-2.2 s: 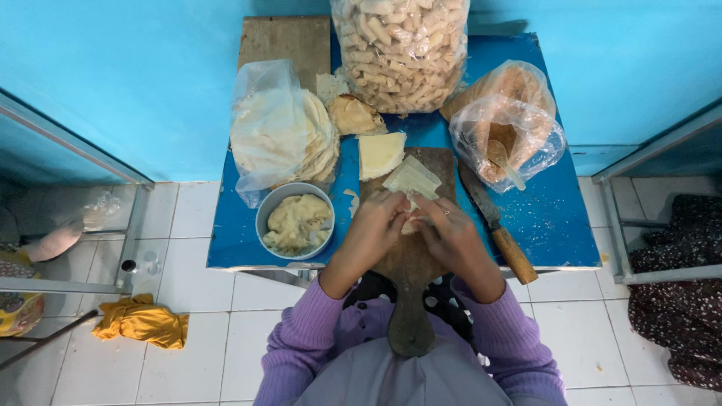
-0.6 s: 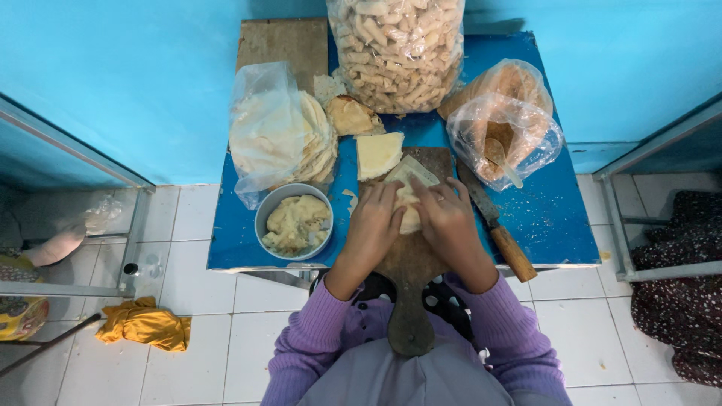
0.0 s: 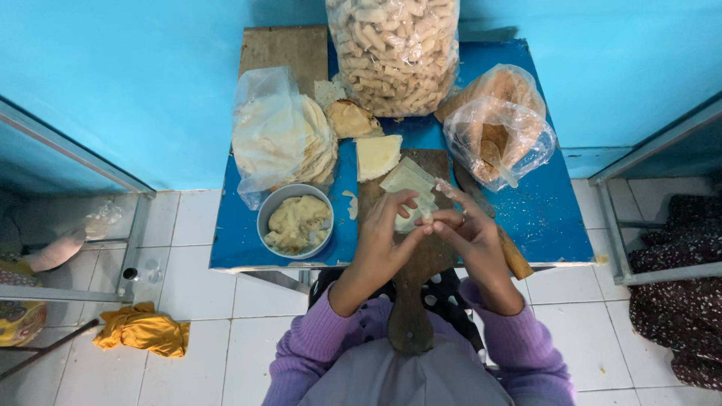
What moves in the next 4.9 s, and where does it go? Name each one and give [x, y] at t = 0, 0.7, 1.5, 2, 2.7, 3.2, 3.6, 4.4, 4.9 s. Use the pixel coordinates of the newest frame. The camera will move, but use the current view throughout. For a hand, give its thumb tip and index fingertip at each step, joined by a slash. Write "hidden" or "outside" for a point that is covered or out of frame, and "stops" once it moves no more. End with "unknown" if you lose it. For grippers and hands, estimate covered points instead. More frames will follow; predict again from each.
small translucent plastic spoon: [501, 167] [501, 167] [501, 151] [504, 145] [503, 148] [506, 156] [510, 152] [419, 238] [498, 187]
thin pale pastry wrapper: hidden [413, 209] [413, 209] [413, 210] [403, 234] stops
left hand: [430, 230]/[414, 193] [412, 232]/[399, 207] [394, 223]/[387, 217] [395, 218]/[393, 203] [388, 244]/[383, 226] [385, 243]/[382, 226] [385, 246]/[379, 227] [385, 243]/[375, 222] [389, 249]/[378, 225]
right hand: [434, 225]/[440, 182] outside [511, 155]/[511, 132] [517, 151]/[517, 133] [533, 147]/[535, 138] [524, 144]/[526, 138] [550, 153]/[554, 144] [458, 262]/[453, 258] [529, 207]/[533, 198]

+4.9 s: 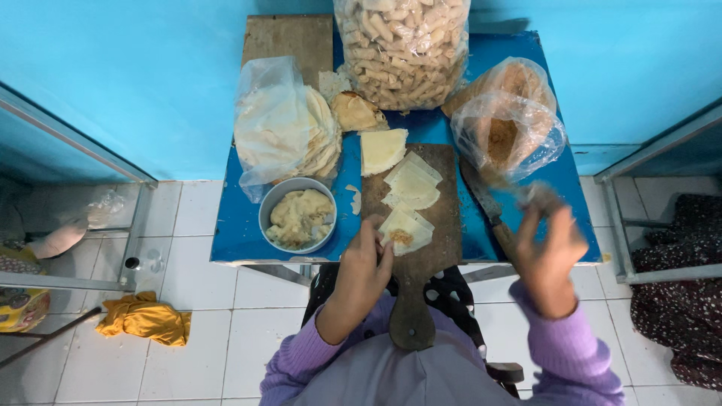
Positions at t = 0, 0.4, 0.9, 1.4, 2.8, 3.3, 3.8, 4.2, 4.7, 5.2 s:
small translucent plastic spoon: [504, 184] [498, 157] stops
thin pale pastry wrapper: [406, 230] [407, 230] [407, 230] [406, 229] [404, 227] [402, 228] [404, 234] [401, 228] [400, 214] [412, 201]
left hand: [391, 244]/[381, 220] [390, 243]/[380, 233] [395, 241]/[386, 233] [398, 245]/[397, 235] [400, 249]/[401, 238] [399, 241]/[398, 233] [397, 236]/[399, 230] [395, 228]/[395, 225] [393, 222]/[390, 218] [389, 220]/[386, 190]
right hand: [534, 205]/[539, 195] [461, 243]/[469, 211] [425, 240]/[435, 214] [420, 243]/[429, 224] [415, 240]/[410, 213] [409, 244]/[403, 219] [410, 236]/[402, 206] [408, 235]/[409, 206] [405, 226]/[405, 209] [419, 207]/[435, 172]

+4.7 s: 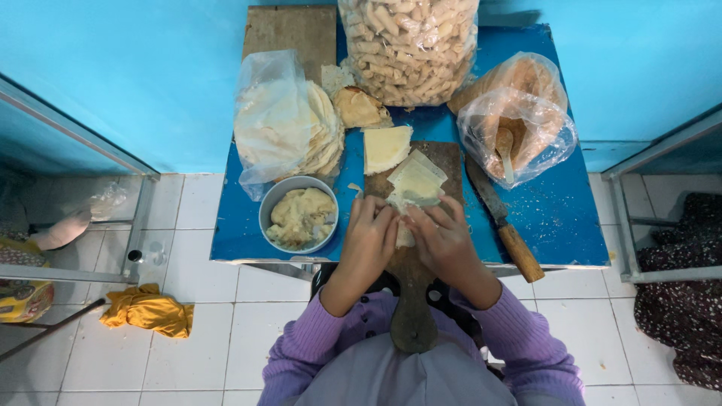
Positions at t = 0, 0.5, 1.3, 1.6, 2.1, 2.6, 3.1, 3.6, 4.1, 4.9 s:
small translucent plastic spoon: [505, 155] [505, 155] [505, 155] [505, 155] [508, 158] [514, 137] [512, 142] [527, 154] [428, 233] [504, 192]
thin pale pastry wrapper: [403, 212] [415, 199] [461, 191] hidden hidden hidden hidden hidden hidden hidden
left hand: [396, 220]/[393, 216] [392, 218]/[390, 187] [395, 231]/[383, 199] [399, 232]/[391, 207] [400, 235]/[386, 224] [393, 232]/[385, 220] [392, 237]/[382, 219] [388, 239]/[379, 217] [388, 235]/[377, 215] [383, 234]/[382, 223]
right hand: [408, 224]/[409, 207] [422, 205]/[440, 169] [466, 193]/[448, 168] [555, 14]/outside [499, 179]/[521, 150] [521, 143]/[533, 124] [531, 151]/[538, 143] [577, 159]/[599, 151] [469, 242]/[479, 236] [535, 220]/[553, 219]

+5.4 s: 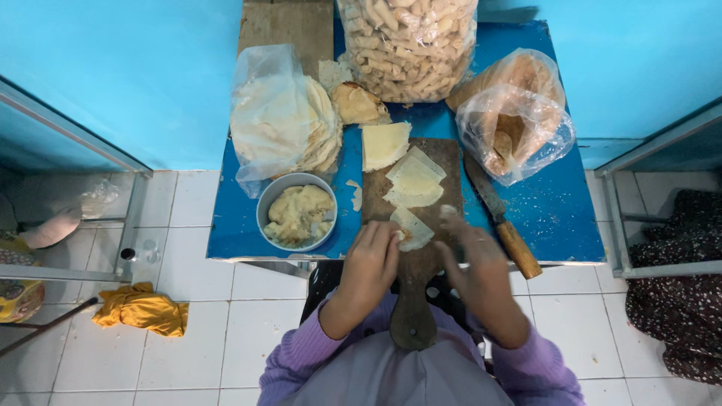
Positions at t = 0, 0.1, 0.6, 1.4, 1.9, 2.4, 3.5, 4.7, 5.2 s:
thin pale pastry wrapper: [410, 229] [410, 228] [410, 227] [406, 224] [403, 223] [402, 224] [397, 219] [422, 233] hidden
left hand: [395, 238]/[396, 229] [396, 240]/[400, 230] [399, 242]/[402, 231] [398, 248]/[403, 234] [399, 246]/[404, 233] [395, 241]/[399, 230] [391, 229]/[391, 222] [413, 236]/[393, 191] [409, 224]/[395, 190]
right hand: [440, 244]/[449, 219] [429, 242]/[438, 212] [426, 238]/[437, 204] [417, 256]/[415, 223] [416, 252]/[415, 220] [414, 235]/[409, 211] [408, 226]/[401, 201] [429, 242]/[428, 196] outside

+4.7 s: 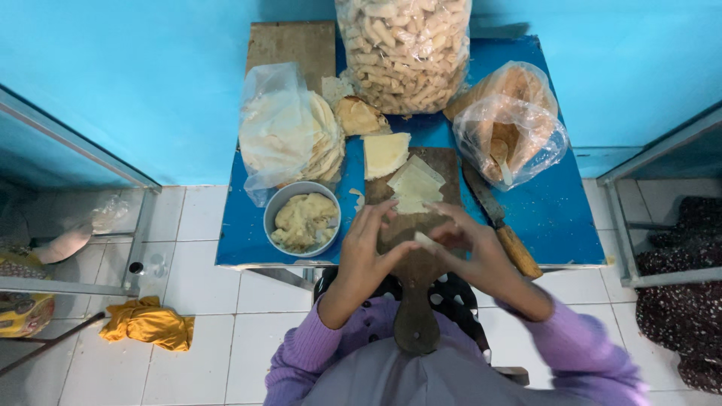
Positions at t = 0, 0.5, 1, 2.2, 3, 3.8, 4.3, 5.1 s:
small translucent plastic spoon: [502, 161] [502, 161] [502, 161] [516, 156] [430, 238] [429, 220] [498, 149] [498, 149]
thin pale pastry wrapper: [415, 198] [415, 198] [415, 198] [409, 219] [395, 233] [400, 233] stops
left hand: [416, 243]/[394, 199] [411, 231]/[397, 199] [403, 206]/[388, 194] [395, 222]/[391, 202] [382, 241]/[375, 223] [385, 241]/[380, 226] [391, 243]/[386, 231] [393, 246]/[396, 236]
right hand: [432, 250]/[429, 204] outside [510, 141]/[523, 113] [545, 150]/[558, 132] [474, 234]/[486, 209] [470, 234]/[489, 216] [520, 187]/[545, 161] [426, 234]/[422, 210]

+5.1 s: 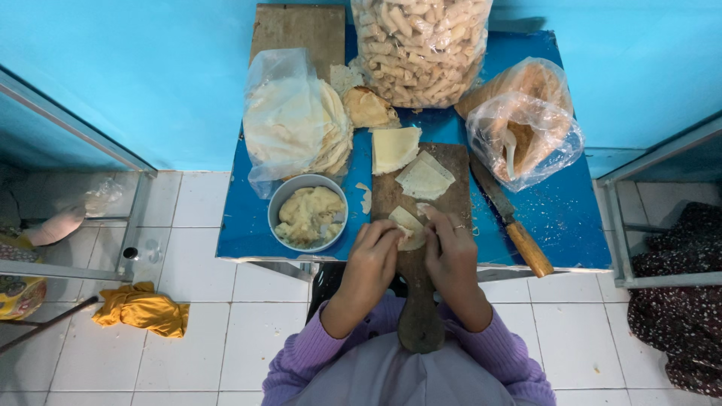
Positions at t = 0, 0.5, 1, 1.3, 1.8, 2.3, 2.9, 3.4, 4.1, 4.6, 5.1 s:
thin pale pastry wrapper: [407, 228] [402, 225] [400, 224] [399, 221] [395, 221] [396, 222] [395, 220] [394, 213] [402, 204] [434, 212] hidden
left hand: [395, 242]/[400, 232] [394, 242]/[397, 233] [396, 254]/[399, 237] [393, 244]/[396, 234] [389, 238]/[391, 228] [390, 232]/[392, 228] [388, 223]/[390, 219] [388, 221]/[389, 214] [390, 215]/[380, 181] [415, 221]/[405, 183] [418, 205]/[410, 180]
right hand: [429, 230]/[426, 207] [411, 242]/[418, 215] [414, 249]/[408, 225] [410, 246]/[409, 214] [405, 234]/[398, 211] [406, 228]/[398, 199] [400, 230]/[393, 200] [401, 223]/[392, 194] [409, 210]/[420, 165] [431, 224]/[436, 169] outside

